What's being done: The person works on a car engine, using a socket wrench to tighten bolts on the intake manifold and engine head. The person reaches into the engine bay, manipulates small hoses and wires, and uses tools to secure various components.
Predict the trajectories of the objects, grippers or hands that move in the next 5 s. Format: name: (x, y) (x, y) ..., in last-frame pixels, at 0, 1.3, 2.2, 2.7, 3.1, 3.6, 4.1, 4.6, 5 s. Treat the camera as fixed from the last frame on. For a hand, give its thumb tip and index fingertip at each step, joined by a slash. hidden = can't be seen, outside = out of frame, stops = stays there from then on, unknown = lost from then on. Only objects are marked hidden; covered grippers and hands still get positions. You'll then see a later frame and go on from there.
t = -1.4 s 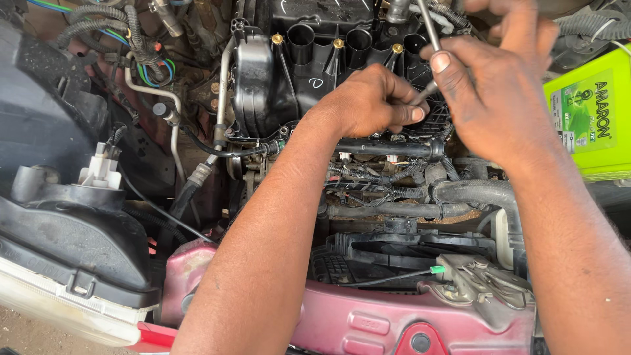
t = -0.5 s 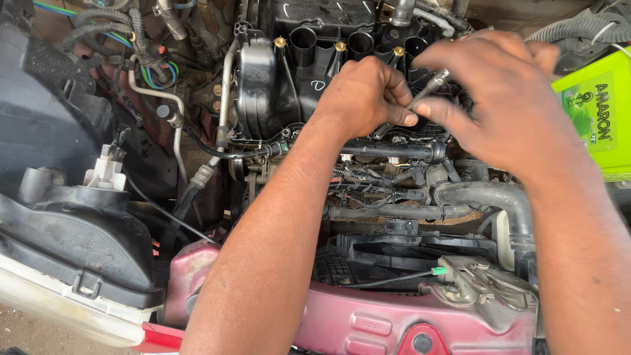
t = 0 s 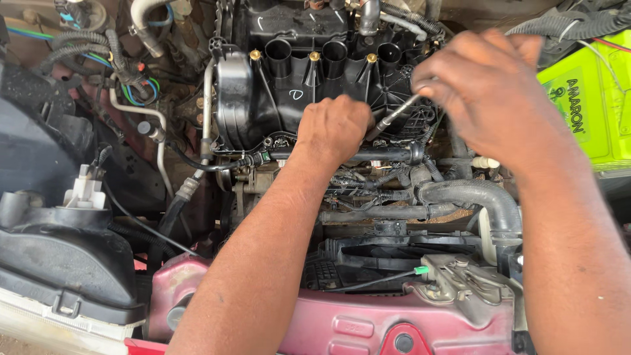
steel T-handle socket wrench: (409, 105) (455, 105) (453, 67) (457, 56) (458, 56) (459, 37) (468, 34) (449, 35) (424, 51)
small steel bolt: hidden (385, 125) outside outside outside hidden hidden hidden hidden
left hand: (355, 126)/(361, 122) (390, 113)/(384, 104) outside outside outside (504, 16)/outside (478, 26)/(450, 27) (446, 47)/(434, 32) (439, 65)/(438, 43)
right hand: (429, 96)/(429, 86) (480, 73)/(486, 68) (458, 57)/(469, 63) (457, 58)/(468, 65) (457, 56)/(466, 66) (452, 73)/(460, 81) (455, 66)/(460, 68) (434, 41)/(436, 41) (410, 16)/outside

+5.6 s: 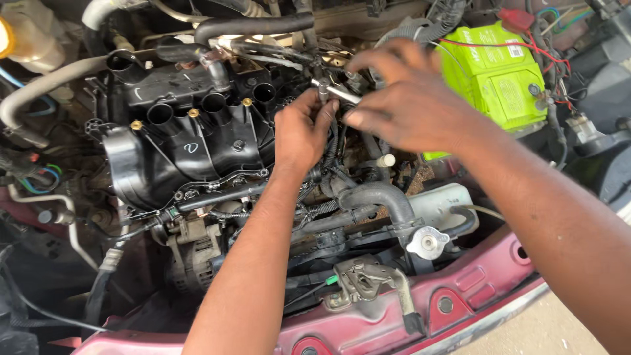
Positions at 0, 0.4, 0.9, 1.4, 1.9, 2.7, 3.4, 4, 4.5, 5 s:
steel T-handle socket wrench: (324, 93) (314, 84) (342, 101) (342, 96) (342, 95) (342, 93) (330, 102) (342, 93) stops
left hand: (333, 106)/(329, 99) (348, 120)/(336, 117) (352, 119)/(346, 110) (349, 117)/(342, 108) (350, 117)/(343, 110) (349, 118)/(344, 112) (350, 117)/(339, 109) (349, 116)/(341, 106) (347, 121)/(341, 112) (347, 119)/(337, 111)
right hand: (351, 119)/(356, 112) (300, 94)/(299, 77) (310, 71)/(315, 67) (321, 67)/(332, 60) (326, 70)/(334, 64) (340, 74)/(354, 58) (308, 109)/(320, 102) (345, 93)/(359, 89) (345, 83)/(377, 98) (346, 58)/(357, 66)

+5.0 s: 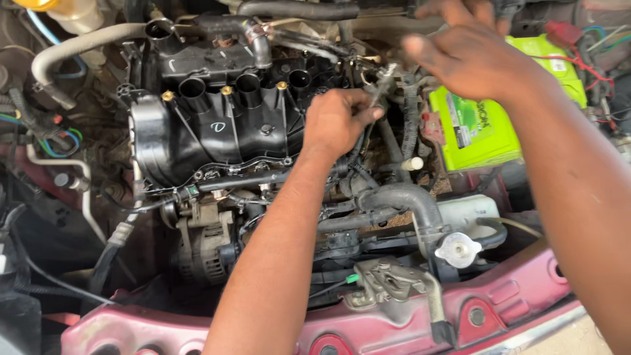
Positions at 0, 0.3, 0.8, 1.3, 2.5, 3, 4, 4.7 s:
steel T-handle socket wrench: (385, 83) (375, 93) (372, 80) (361, 64) (375, 107) (368, 80) (360, 65) (340, 54)
small steel bolt: hidden hidden hidden (371, 134) outside hidden hidden hidden
left hand: (380, 112)/(370, 103) (380, 112)/(372, 108) (378, 112)/(364, 107) (378, 87)/(365, 87) (374, 119)/(372, 115) (370, 92)/(365, 75) (320, 36)/(318, 38) (307, 29)/(312, 34)
right hand: (393, 45)/(398, 58) (394, 86)/(396, 93) (380, 131)/(376, 108) (370, 138)/(374, 128) outside (379, 60)/(385, 61) (357, 27)/(366, 37) (344, 40)/(359, 45)

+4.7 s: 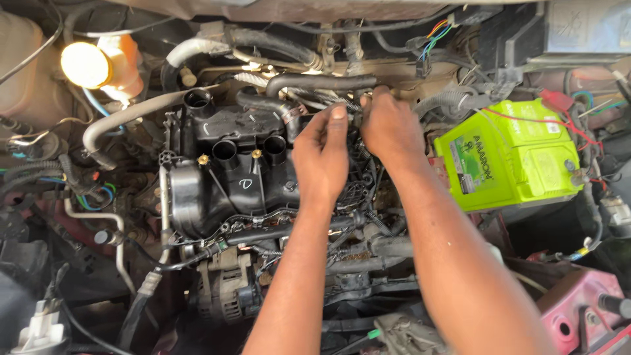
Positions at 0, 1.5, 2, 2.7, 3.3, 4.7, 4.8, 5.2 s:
steel T-handle socket wrench: (363, 113) (380, 114) (365, 109) (356, 118) (356, 112) (374, 113) (362, 111) (363, 104)
left hand: (341, 106)/(342, 104) (383, 118)/(380, 102) (374, 123)/(369, 109) (371, 122)/(366, 111) (366, 126)/(361, 116) stops
right hand: (367, 103)/(380, 105) (385, 65)/(377, 52) (330, 87)/(334, 79) (340, 101)/(343, 101) (365, 139)/(356, 128) (362, 97)/(362, 78) (356, 120)/(346, 111) (365, 67)/(372, 80)

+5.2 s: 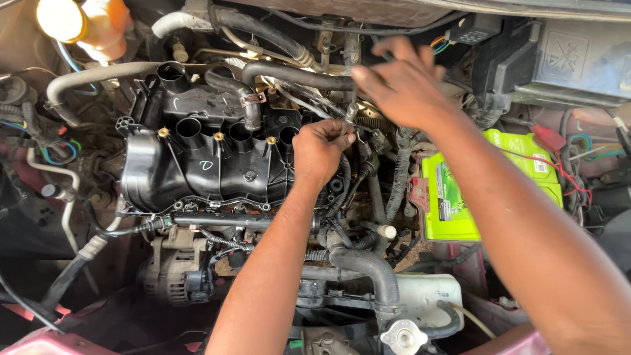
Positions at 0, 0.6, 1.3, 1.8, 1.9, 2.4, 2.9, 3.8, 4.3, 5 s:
steel T-handle socket wrench: (352, 112) (353, 115) (343, 122) (347, 118) (354, 119) (364, 112) (347, 121) (363, 113) (352, 110) (342, 112)
left hand: (354, 137)/(351, 127) (355, 133)/(349, 124) (348, 138)/(347, 130) (358, 137)/(351, 132) (356, 135)/(355, 123) (357, 133)/(355, 123) (358, 138)/(354, 130) (364, 139)/(357, 132) (359, 135)/(354, 125) (371, 137)/(368, 131)
right hand: (355, 75)/(364, 90) (335, 94)/(354, 95) (330, 150)/(335, 144) (340, 136)/(348, 131) (371, 152)/(371, 143) (358, 154)/(361, 145) (364, 156)/(350, 143) (361, 90)/(369, 88) (392, 151)/(384, 146) (376, 155)/(376, 140)

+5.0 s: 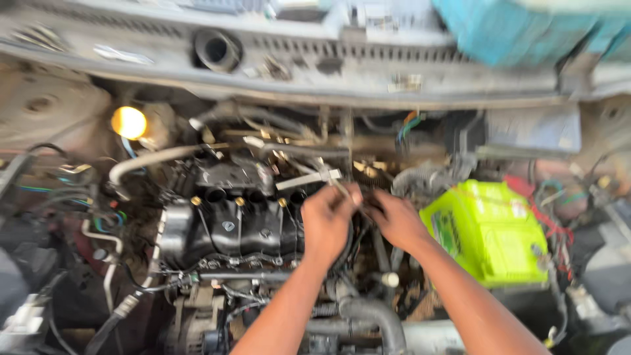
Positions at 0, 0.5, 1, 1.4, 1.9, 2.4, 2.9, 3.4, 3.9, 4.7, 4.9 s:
steel T-handle socket wrench: (332, 179) (250, 230) (245, 224) (250, 216) (212, 210) (141, 231) (107, 232) (103, 235) (113, 237) (107, 242) (112, 240)
small steel bolt: (367, 203) (351, 65) (298, 68) hidden hidden hidden hidden hidden hidden hidden hidden
left hand: (357, 198)/(355, 192) (280, 236)/(280, 227) (261, 235)/(261, 226) (255, 231)/(258, 229) (181, 226)/(194, 243) (108, 247)/(103, 232) (101, 246)/(93, 231) (73, 255)/(75, 247) (63, 229)/(86, 229) (62, 240)/(92, 240) (76, 240)/(88, 238)
right hand: (367, 211)/(367, 198) (343, 79)/(341, 57) (290, 70)/(289, 58) (242, 209)/(228, 184) (232, 215)/(213, 187) (138, 217)/(158, 210) (134, 230)/(150, 232) (134, 234)/(148, 235) (137, 232)/(146, 230) (125, 239)/(137, 230) (123, 238)/(143, 227)

